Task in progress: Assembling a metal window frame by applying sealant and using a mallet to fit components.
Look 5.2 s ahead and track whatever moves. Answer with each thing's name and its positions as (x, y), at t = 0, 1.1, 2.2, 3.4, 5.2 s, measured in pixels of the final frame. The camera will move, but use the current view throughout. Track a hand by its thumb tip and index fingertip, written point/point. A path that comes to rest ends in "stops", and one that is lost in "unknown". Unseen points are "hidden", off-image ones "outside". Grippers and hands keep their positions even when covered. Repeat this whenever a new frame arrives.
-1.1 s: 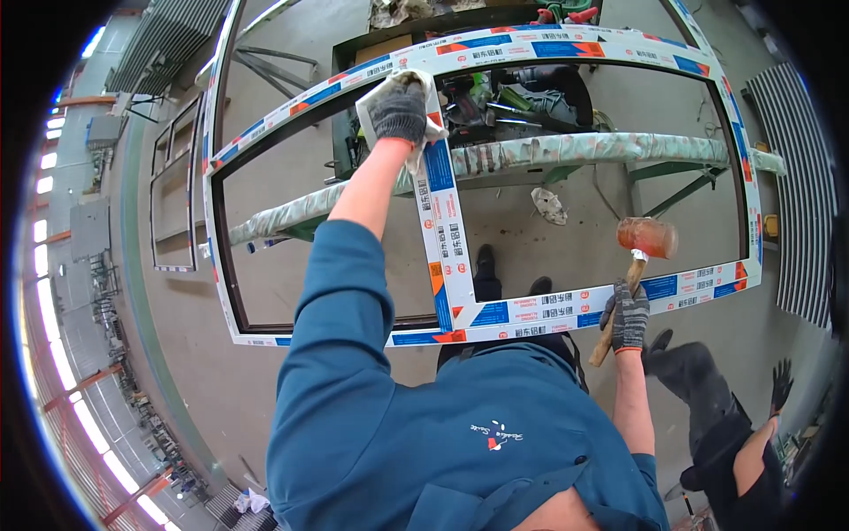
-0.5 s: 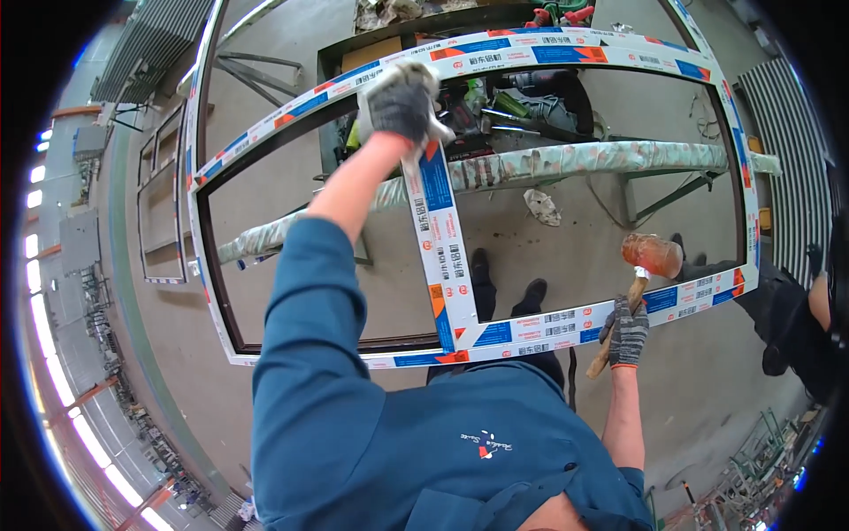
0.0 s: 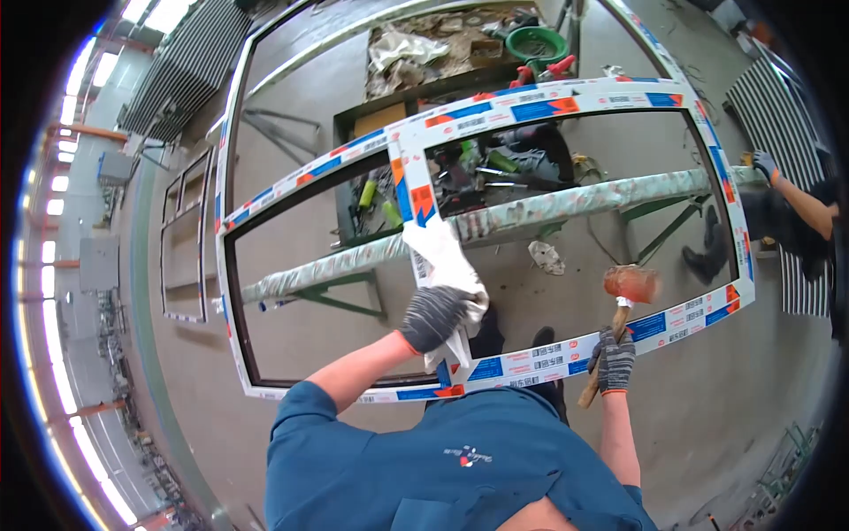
white cloth rag: (447, 276) (462, 81) stops
orange mallet with wooden handle: (626, 303) (609, 269) (452, 137) (533, 358) (447, 55)
left hand: (461, 308)/(469, 292) (486, 207)/(473, 208) (479, 198)/(470, 195) (478, 299)/(470, 294) (495, 299)/(485, 295)
right hand: (605, 327)/(607, 338) (585, 305)/(590, 308) (462, 151)/(479, 148) (567, 402)/(579, 397) (437, 56)/(437, 58)

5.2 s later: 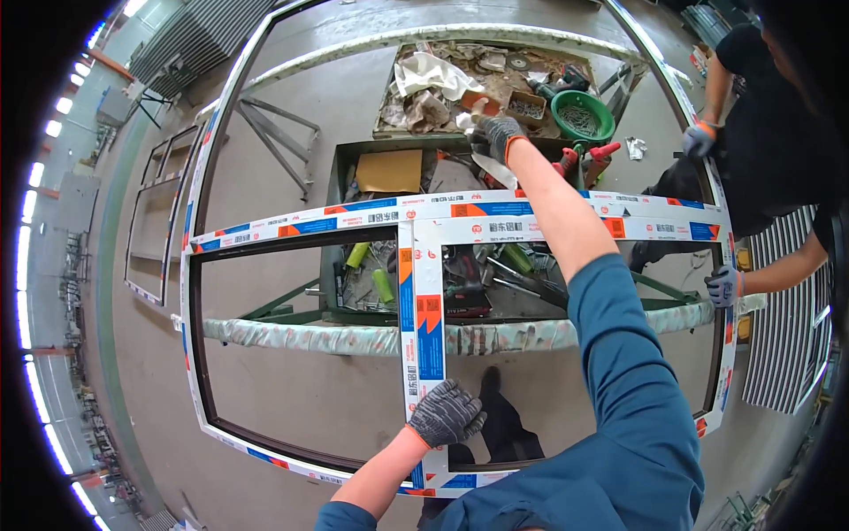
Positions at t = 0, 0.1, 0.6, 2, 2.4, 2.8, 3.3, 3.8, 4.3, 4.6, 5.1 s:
orange mallet with wooden handle: (478, 106) (437, 105) stops
left hand: (478, 418)/(469, 411) (475, 417)/(466, 410) (481, 408)/(479, 395) (363, 258)/(366, 252) (365, 245)/(365, 230) (359, 274)/(365, 252) (377, 291)/(375, 287) (386, 301)/(386, 289) (364, 291)/(372, 292) (339, 301)/(342, 304) (467, 394)/(472, 384)
right hand: (475, 117)/(473, 118) (480, 151)/(475, 150) (524, 295)/(528, 288) (539, 293)/(549, 290) stops

